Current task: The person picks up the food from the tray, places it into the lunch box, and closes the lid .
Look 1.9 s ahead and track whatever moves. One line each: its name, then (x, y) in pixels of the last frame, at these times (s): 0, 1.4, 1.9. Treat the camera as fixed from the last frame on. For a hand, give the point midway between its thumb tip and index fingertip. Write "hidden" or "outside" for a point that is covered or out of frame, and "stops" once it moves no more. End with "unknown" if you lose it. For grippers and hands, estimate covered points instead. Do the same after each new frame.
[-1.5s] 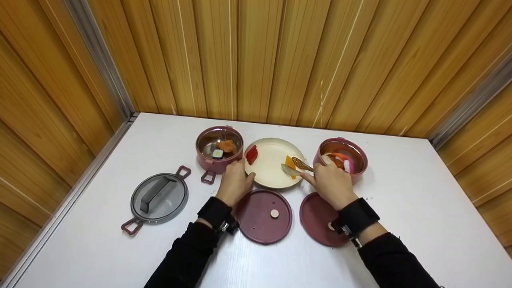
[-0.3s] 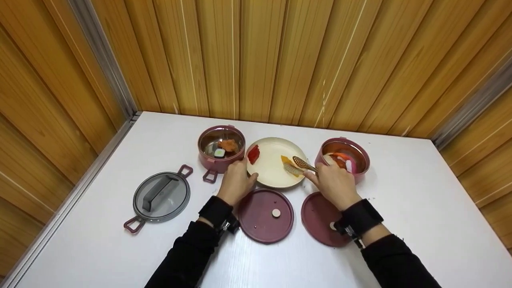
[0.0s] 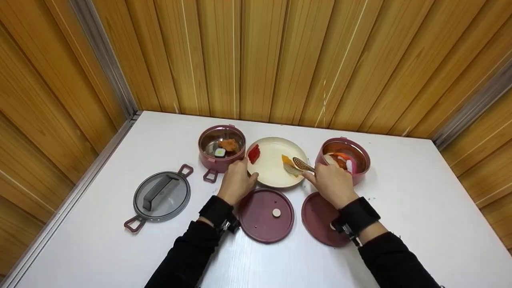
metal tongs: (302, 167) (299, 162) (295, 154)
yellow food piece: (288, 162) (284, 156) (279, 147)
right hand: (316, 178) (314, 172) (312, 166)

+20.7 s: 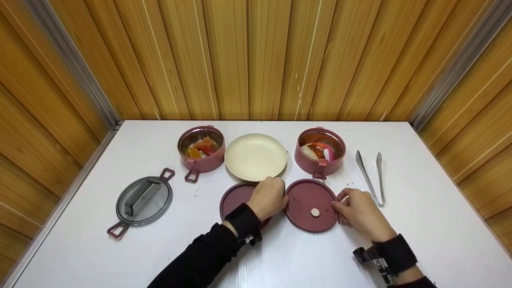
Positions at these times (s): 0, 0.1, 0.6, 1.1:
maroon inner lid with white valve: (310, 205) (311, 205) (313, 198) (318, 171)
left hand: (288, 198) (288, 198) (291, 194) (298, 167)
right hand: (338, 208) (339, 208) (343, 203) (348, 178)

